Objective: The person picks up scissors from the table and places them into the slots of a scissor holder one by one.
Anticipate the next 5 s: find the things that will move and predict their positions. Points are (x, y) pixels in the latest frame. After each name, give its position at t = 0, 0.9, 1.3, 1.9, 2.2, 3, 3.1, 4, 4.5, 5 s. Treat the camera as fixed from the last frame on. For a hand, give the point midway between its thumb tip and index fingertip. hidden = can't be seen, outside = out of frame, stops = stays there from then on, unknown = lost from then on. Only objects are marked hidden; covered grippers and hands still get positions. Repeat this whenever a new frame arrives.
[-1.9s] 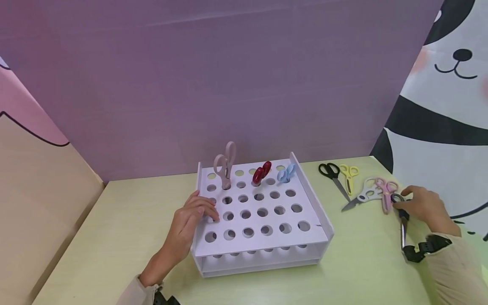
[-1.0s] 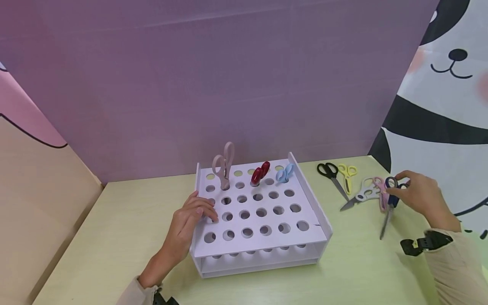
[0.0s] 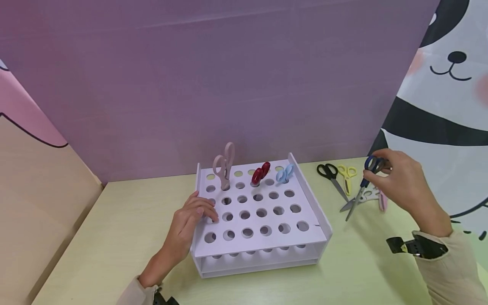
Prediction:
dark blue scissors: (364, 183) (356, 175) (353, 170) (334, 174) (315, 182) (300, 194) (298, 195) (294, 200) stops
right hand: (374, 165) (367, 158) (368, 153) (354, 160) (326, 172) (306, 190) (304, 192) (322, 181) (343, 168) (365, 164)

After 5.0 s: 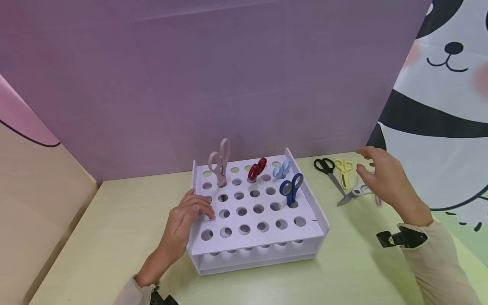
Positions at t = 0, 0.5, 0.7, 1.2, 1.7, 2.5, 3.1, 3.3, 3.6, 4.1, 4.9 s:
small pink scissors: (378, 199) (378, 199) (378, 199) (377, 190) (383, 201) (386, 201) (381, 188) (378, 183) (375, 177) (370, 169) (339, 164)
right hand: (362, 159) (375, 164) (375, 171) (378, 184) (380, 187) (378, 183) (377, 171) (376, 165) (375, 159) (374, 150) (352, 146)

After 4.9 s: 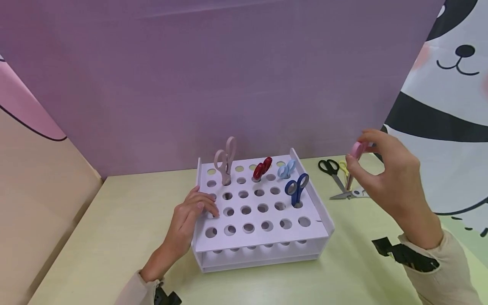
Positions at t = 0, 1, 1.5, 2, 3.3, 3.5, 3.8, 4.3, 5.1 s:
small pink scissors: (353, 164) (324, 155) (282, 170) (261, 192) (262, 204) stops
right hand: (360, 148) (331, 153) (290, 170) (268, 192) (273, 201) (282, 193) (299, 180) (321, 166) (356, 167)

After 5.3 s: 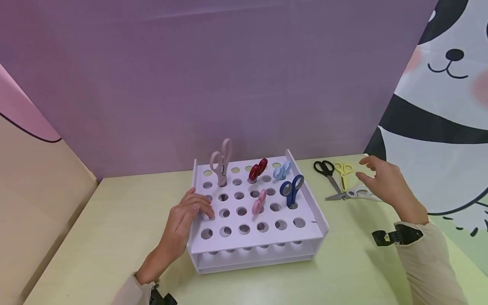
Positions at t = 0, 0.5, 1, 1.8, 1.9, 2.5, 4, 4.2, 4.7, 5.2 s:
white scissors: (352, 194) (352, 194) (365, 211) (364, 212) (361, 210) (361, 205) (352, 183) (348, 180) (345, 178) (339, 169)
right hand: (362, 168) (369, 180) (369, 189) (371, 194) (373, 192) (367, 180) (365, 154) (365, 150) (364, 146) (364, 143)

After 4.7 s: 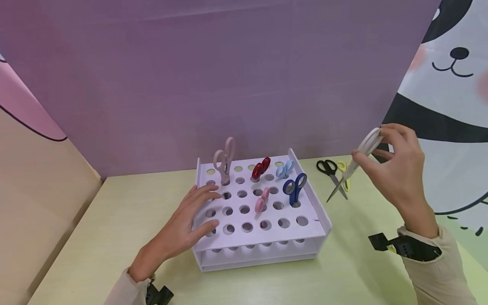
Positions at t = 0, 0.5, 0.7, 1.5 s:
white scissors: (352, 169) (349, 163) (350, 160) hidden

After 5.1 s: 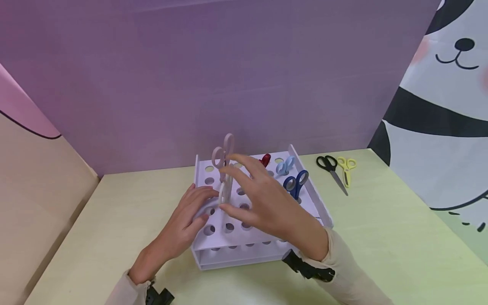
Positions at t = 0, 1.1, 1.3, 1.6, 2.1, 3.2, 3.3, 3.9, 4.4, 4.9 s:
black scissors: (332, 171) (332, 171) (332, 171) (332, 171) (332, 171) (329, 186) (329, 187) (328, 190) (325, 184) (326, 182)
right hand: (232, 187) (296, 150) (304, 147) (322, 138) (328, 153) (328, 179) (329, 180) (327, 179) (324, 169) (325, 167)

